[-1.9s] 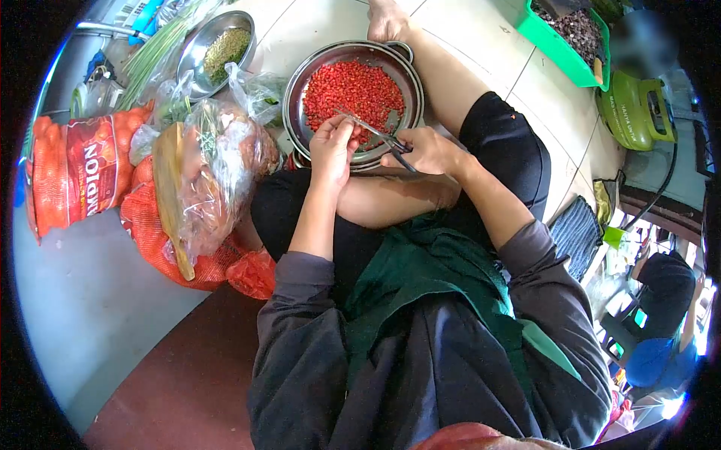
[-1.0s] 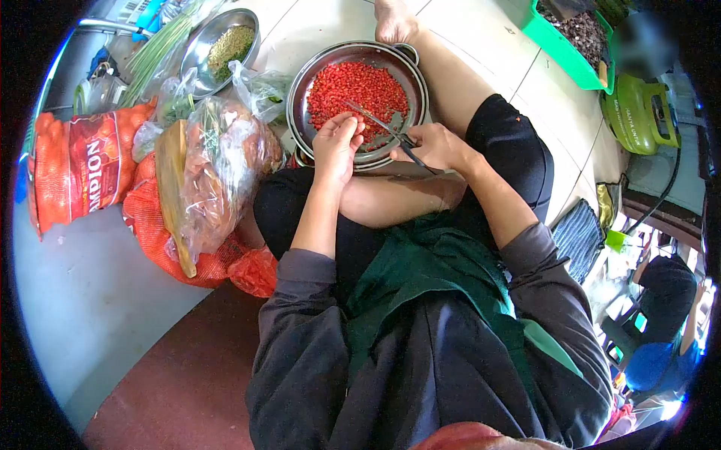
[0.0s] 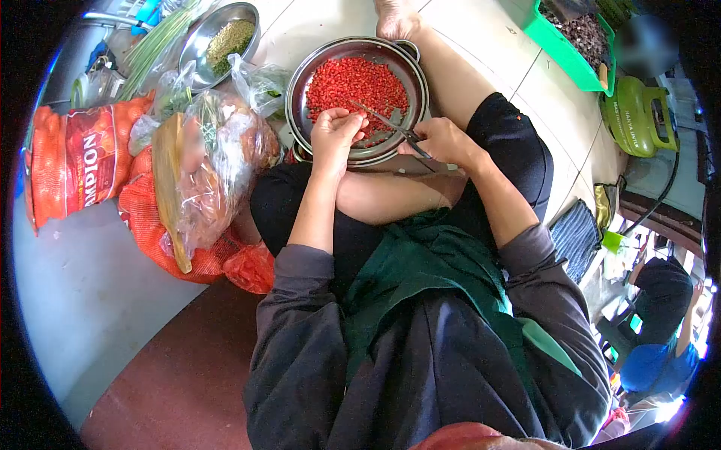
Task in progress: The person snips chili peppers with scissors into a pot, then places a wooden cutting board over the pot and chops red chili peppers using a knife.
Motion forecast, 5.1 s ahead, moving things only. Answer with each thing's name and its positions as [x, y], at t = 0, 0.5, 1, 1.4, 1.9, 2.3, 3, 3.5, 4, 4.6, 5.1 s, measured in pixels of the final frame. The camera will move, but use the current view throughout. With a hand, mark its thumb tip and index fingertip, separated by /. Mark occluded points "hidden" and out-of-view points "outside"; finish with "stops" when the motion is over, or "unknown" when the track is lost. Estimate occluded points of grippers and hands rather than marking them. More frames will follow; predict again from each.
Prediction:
black-handled scissors: [403, 133] [404, 133] [403, 133] [403, 133] [400, 134] [406, 114] [397, 125] [399, 122] [407, 117] [400, 119] [396, 132]
long red chili pepper: hidden hidden hidden hidden hidden hidden hidden hidden [376, 146] [356, 129] [353, 133]
left hand: [357, 115]/[347, 111] [360, 115]/[346, 110] [360, 116]/[345, 108] [358, 113]/[342, 107] [360, 114]/[345, 109] [360, 116]/[361, 111] [286, 146]/[284, 143] [285, 148]/[285, 147] [366, 117]/[367, 115] [353, 111]/[355, 107] [355, 116]/[355, 113]
right hand: [399, 151]/[412, 142] [402, 149]/[419, 141] [401, 152]/[418, 141] [402, 152]/[418, 141] [396, 152]/[415, 144] [407, 135]/[426, 123] [419, 140]/[417, 120] [417, 135]/[418, 119] [392, 139]/[399, 135] [397, 142]/[421, 137] [397, 153]/[419, 145]

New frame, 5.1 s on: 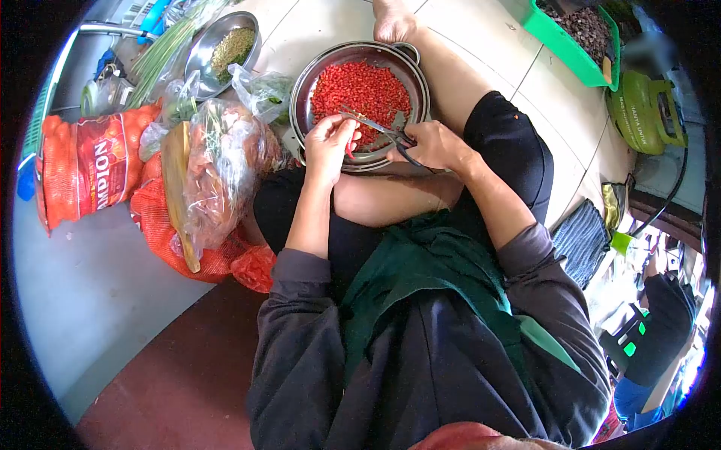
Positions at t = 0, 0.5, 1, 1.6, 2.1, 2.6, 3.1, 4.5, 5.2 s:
black-handled scissors: [392, 135] [394, 135] [398, 136] [401, 137] [400, 138] [402, 137] [401, 142] [400, 138] [403, 115]
right hand: [393, 156]/[416, 147] [392, 155]/[417, 146] [396, 157]/[417, 147] [399, 155]/[417, 143] [397, 156]/[418, 147] [400, 158]/[419, 147] [402, 153]/[422, 143] [399, 158]/[419, 144] [416, 132]/[426, 119]

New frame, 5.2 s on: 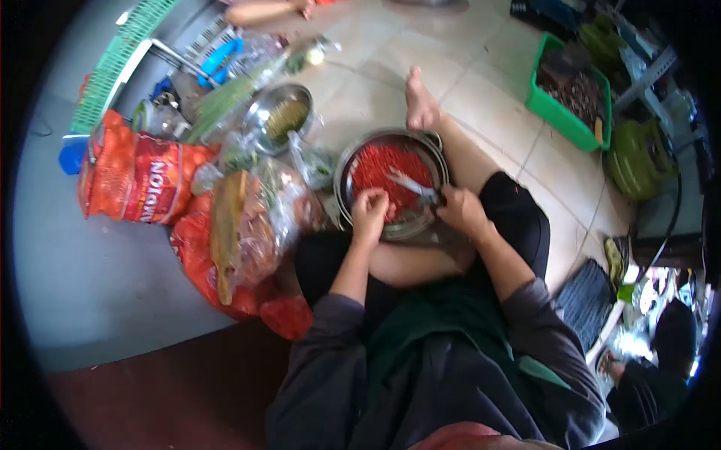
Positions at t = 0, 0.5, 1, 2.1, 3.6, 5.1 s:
black-handled scissors: [427, 192] [423, 191] [432, 179] hidden hidden hidden
wooden-handled knife: [598, 121] [598, 121] [598, 121] [598, 121] [598, 121] [596, 149]
left hand: [385, 195]/[383, 193] [408, 208]/[414, 181] [382, 196]/[384, 190] [309, 196]/[306, 194] [292, 269]/[288, 264] [235, 274]/[220, 268]
right hand: [436, 207]/[445, 196] [445, 205]/[450, 189] [440, 197]/[454, 185] [422, 203]/[421, 181] [564, 119]/[571, 116] [594, 156]/[600, 150]

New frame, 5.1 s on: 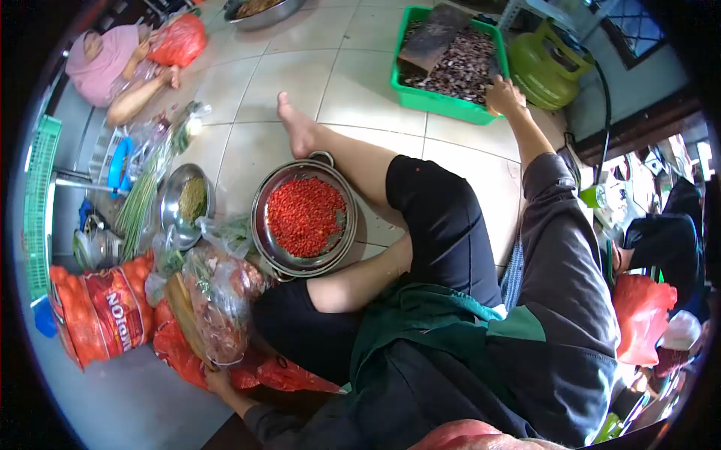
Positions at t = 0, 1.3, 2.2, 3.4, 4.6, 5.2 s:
wooden cutting board: [185, 318] [161, 321] [279, 206] [289, 201] [283, 183] [283, 183]
wooden-handled knife: [495, 79] [488, 99] [496, 96] [320, 182] [297, 225] [287, 210]
left hand: [220, 361]/[207, 361] [212, 366]/[204, 371] [261, 280]/[245, 278] [263, 264]/[238, 255] [259, 291]/[262, 292] [296, 263]/[284, 266]
right hand: [493, 90]/[497, 80] [493, 136]/[492, 121] [494, 116]/[503, 111] [336, 213]/[342, 207] [347, 242]/[340, 224] [338, 232]/[332, 212]

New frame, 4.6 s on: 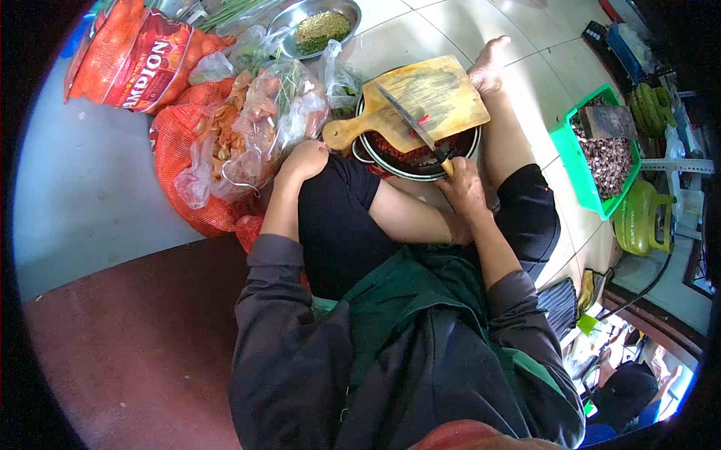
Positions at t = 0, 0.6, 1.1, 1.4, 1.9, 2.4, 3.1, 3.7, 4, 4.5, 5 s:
wooden cutting board: [421, 103] [421, 103] [421, 103] [421, 103] [421, 103] [421, 103] [421, 103] [431, 88] stops
wooden-handled knife: [418, 129] [423, 112] [418, 119] [418, 119] [421, 121] [423, 113] [425, 114] [438, 87] [430, 83] [435, 95] [435, 95]
curved red chili pepper: [420, 121] [420, 121] [420, 121] [420, 121] [420, 121] [420, 121] [420, 121] [420, 121] [422, 104] [397, 95] [393, 96]
left hand: [324, 149]/[322, 153] [372, 156]/[354, 149] [367, 166]/[354, 145] [355, 158]/[353, 148] [318, 124]/[309, 127] [344, 136]/[334, 136] [352, 142]/[337, 133] [375, 109]/[373, 99] [422, 109]/[415, 99] [397, 97]/[386, 86] [419, 106]/[425, 83]
right hand: [441, 182]/[453, 164] [443, 168]/[457, 149] [443, 168]/[453, 154] [445, 162]/[452, 154] [451, 162]/[453, 155] [448, 164]/[457, 150] [450, 161]/[460, 150] [448, 124]/[465, 116] [439, 124]/[452, 107] [478, 161]/[487, 137] [509, 207]/[524, 186]

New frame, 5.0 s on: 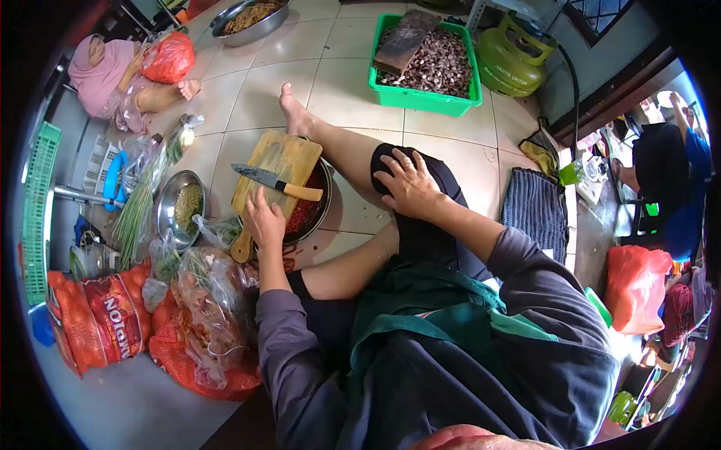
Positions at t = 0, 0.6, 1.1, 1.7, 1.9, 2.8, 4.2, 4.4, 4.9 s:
bunch of red chili peppers: hidden [275, 273] [281, 261] [243, 279] [243, 275] [239, 286] [261, 204] stops
left hand: [272, 205]/[259, 188] [265, 285]/[258, 289] [292, 273]/[274, 267] [249, 287]/[246, 279] [245, 277]/[243, 279] [229, 283]/[235, 278] [252, 214]/[241, 211] [243, 241]/[241, 240] [281, 282]/[279, 281]
right hand: [385, 198]/[379, 173] [376, 196]/[370, 179] [381, 199]/[372, 182] [301, 237]/[288, 223] [287, 217]/[276, 203] [258, 283]/[257, 278] [297, 269]/[294, 265] [308, 265]/[303, 259] [309, 274]/[308, 268]

